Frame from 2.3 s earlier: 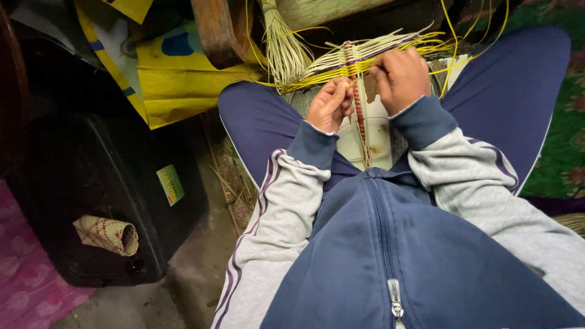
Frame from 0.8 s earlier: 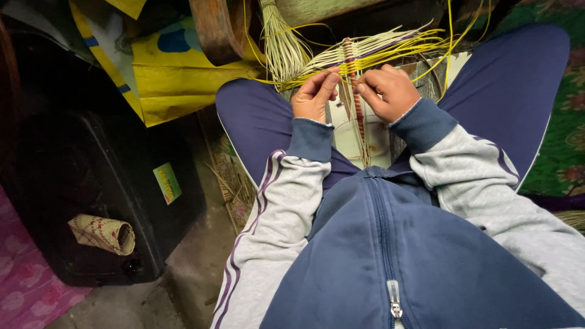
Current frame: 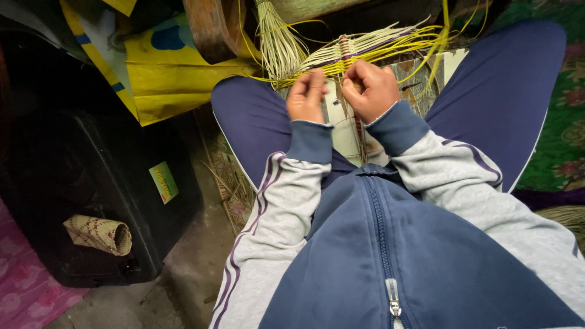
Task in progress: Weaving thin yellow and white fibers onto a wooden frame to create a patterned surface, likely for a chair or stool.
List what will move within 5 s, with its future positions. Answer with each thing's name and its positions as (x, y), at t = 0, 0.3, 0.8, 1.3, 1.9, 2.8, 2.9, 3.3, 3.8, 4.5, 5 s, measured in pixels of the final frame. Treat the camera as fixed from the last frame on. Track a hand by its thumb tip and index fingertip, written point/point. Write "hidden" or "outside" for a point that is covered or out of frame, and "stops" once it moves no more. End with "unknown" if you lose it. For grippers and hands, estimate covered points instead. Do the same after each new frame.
thin yellow fiber strands: (336, 78) (329, 80) (337, 80) (340, 78) (340, 73) (340, 76) (341, 75) (353, 74) (346, 81) (345, 78) (341, 78)
left hand: (319, 76)/(318, 75) (278, 71)/(280, 71) (328, 79)/(325, 78) (339, 79)/(334, 79) (311, 77)/(305, 69) (283, 75)/(283, 74) (308, 78)/(309, 77) (351, 89)/(347, 73) (337, 81)/(335, 80) stops
right hand: (347, 84)/(350, 83) (356, 91)/(353, 88) (338, 85)/(337, 80) (340, 83)/(341, 80) (361, 75)/(359, 73) (363, 76)/(362, 76) (364, 75)/(363, 75) (357, 77)/(357, 77) (353, 87)/(356, 80) (353, 80)/(352, 77) (345, 82)/(347, 83)

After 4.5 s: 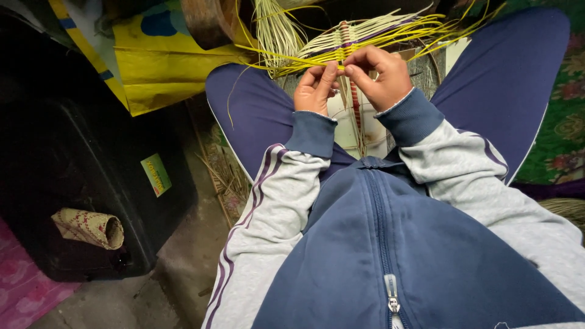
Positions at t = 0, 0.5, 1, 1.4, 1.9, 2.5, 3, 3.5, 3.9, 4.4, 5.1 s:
thin yellow fiber strands: (342, 68) (338, 67) (330, 64) (322, 70) (332, 68) (336, 66) (335, 65) (336, 65) (341, 64) (336, 62) (341, 68)
left hand: (331, 68)/(330, 70) (331, 72)/(328, 70) (244, 81)/(244, 79) (310, 72)/(306, 74) (328, 72)/(324, 66) (330, 73)/(328, 69) (305, 70)/(292, 56) (315, 73)/(311, 72) (332, 73)/(326, 64) (298, 70)/(293, 70) (327, 70)/(328, 77)
right hand: (350, 69)/(350, 66) (342, 72)/(345, 73) (370, 63)/(368, 61) (325, 79)/(327, 70) (335, 75)/(340, 70) (344, 69)/(344, 69) (358, 62)/(357, 63) (354, 63)/(354, 64) (352, 64)/(350, 64) (366, 56)/(362, 57) (352, 73)/(348, 63)

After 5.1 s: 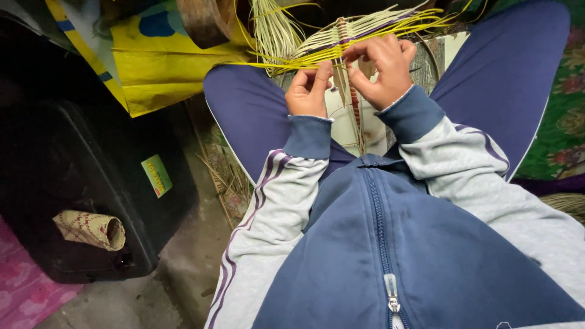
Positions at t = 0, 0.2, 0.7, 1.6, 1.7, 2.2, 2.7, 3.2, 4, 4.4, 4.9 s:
thin yellow fiber strands: (339, 65) (338, 65) (343, 63) (341, 66) (340, 66) (350, 59) (345, 56) (337, 64) (333, 70) (337, 68) (340, 69)
left hand: (325, 67)/(327, 74) (322, 65)/(323, 73) (337, 68)/(334, 66) (327, 67)/(326, 72) (330, 69)/(326, 75) (342, 74)/(337, 66) (333, 70)/(330, 63) (330, 72)/(333, 61) (320, 67)/(321, 64) (327, 68)/(327, 63) (332, 69)/(330, 65)
right hand: (351, 70)/(347, 60) (346, 76)/(348, 61) (348, 68)/(347, 66) (349, 76)/(348, 65) (345, 73)/(349, 69) (361, 53)/(355, 52) (370, 54)/(361, 54) (349, 74)/(347, 73) (340, 77)/(342, 72) (347, 72)/(347, 67) (351, 73)/(347, 68)

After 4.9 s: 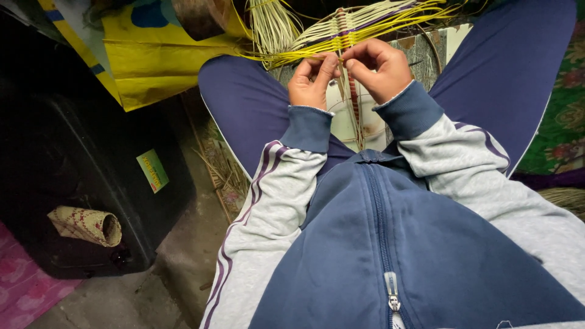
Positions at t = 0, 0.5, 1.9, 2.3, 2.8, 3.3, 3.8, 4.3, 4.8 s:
thin yellow fiber strands: (341, 60) (343, 58) (334, 48) (332, 53) (341, 41) (332, 58) (334, 48) (361, 44) (372, 52)
left hand: (333, 61)/(331, 57) (339, 65)/(338, 59) (282, 55)/(279, 53) (322, 59)/(321, 57) (281, 58)/(280, 58) (290, 57)/(292, 59) (311, 57)/(308, 54) (377, 98)/(376, 93) (330, 67)/(338, 60)
right hand: (352, 65)/(348, 60) (349, 63)/(351, 64) (377, 48)/(385, 46) (337, 61)/(338, 52) (406, 23)/(410, 19) (348, 60)/(358, 59) (373, 44)/(378, 15) (397, 45)/(401, 48) (412, 55)/(413, 53)

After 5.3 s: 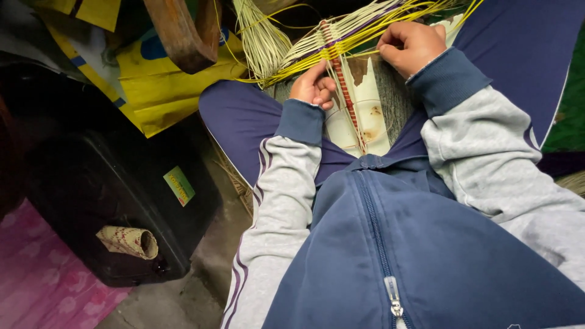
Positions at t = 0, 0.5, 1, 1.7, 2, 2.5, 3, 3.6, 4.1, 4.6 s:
thin yellow fiber strands: (356, 54) (346, 56) (344, 59) (343, 60) (341, 59) (339, 60) (338, 59) (335, 58) (333, 67) (335, 61)
left hand: (318, 61)/(330, 70) (322, 65)/(329, 72) (324, 71)/(334, 63) (327, 70)/(328, 68) (325, 65)/(329, 68) (324, 66)/(322, 69) (296, 70)/(302, 68) (321, 69)/(318, 63) (314, 71)/(316, 72) (321, 71)/(322, 74)
right hand: (385, 49)/(385, 51) (361, 52)/(362, 53) (358, 55)/(363, 56) (359, 53)/(362, 53) (355, 53)/(358, 53) (355, 54)/(358, 55) (357, 51)/(364, 51) (348, 54)/(355, 52) stops

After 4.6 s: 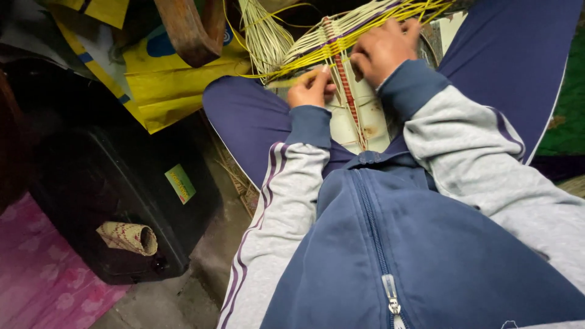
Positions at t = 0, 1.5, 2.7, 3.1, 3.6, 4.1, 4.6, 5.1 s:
left hand: (324, 70)/(325, 73) (319, 66)/(330, 73) (318, 64)/(322, 69) (315, 62)/(317, 66) (293, 64)/(298, 66) (299, 64)/(302, 69) (314, 63)/(318, 69) (311, 64)/(313, 67)
right hand: (355, 53)/(361, 54) (353, 46)/(356, 43) (350, 50)/(353, 48) (352, 49)/(355, 45) (360, 43)/(365, 42) (359, 42)/(365, 42) (349, 48)/(354, 46) (351, 46)/(357, 46)

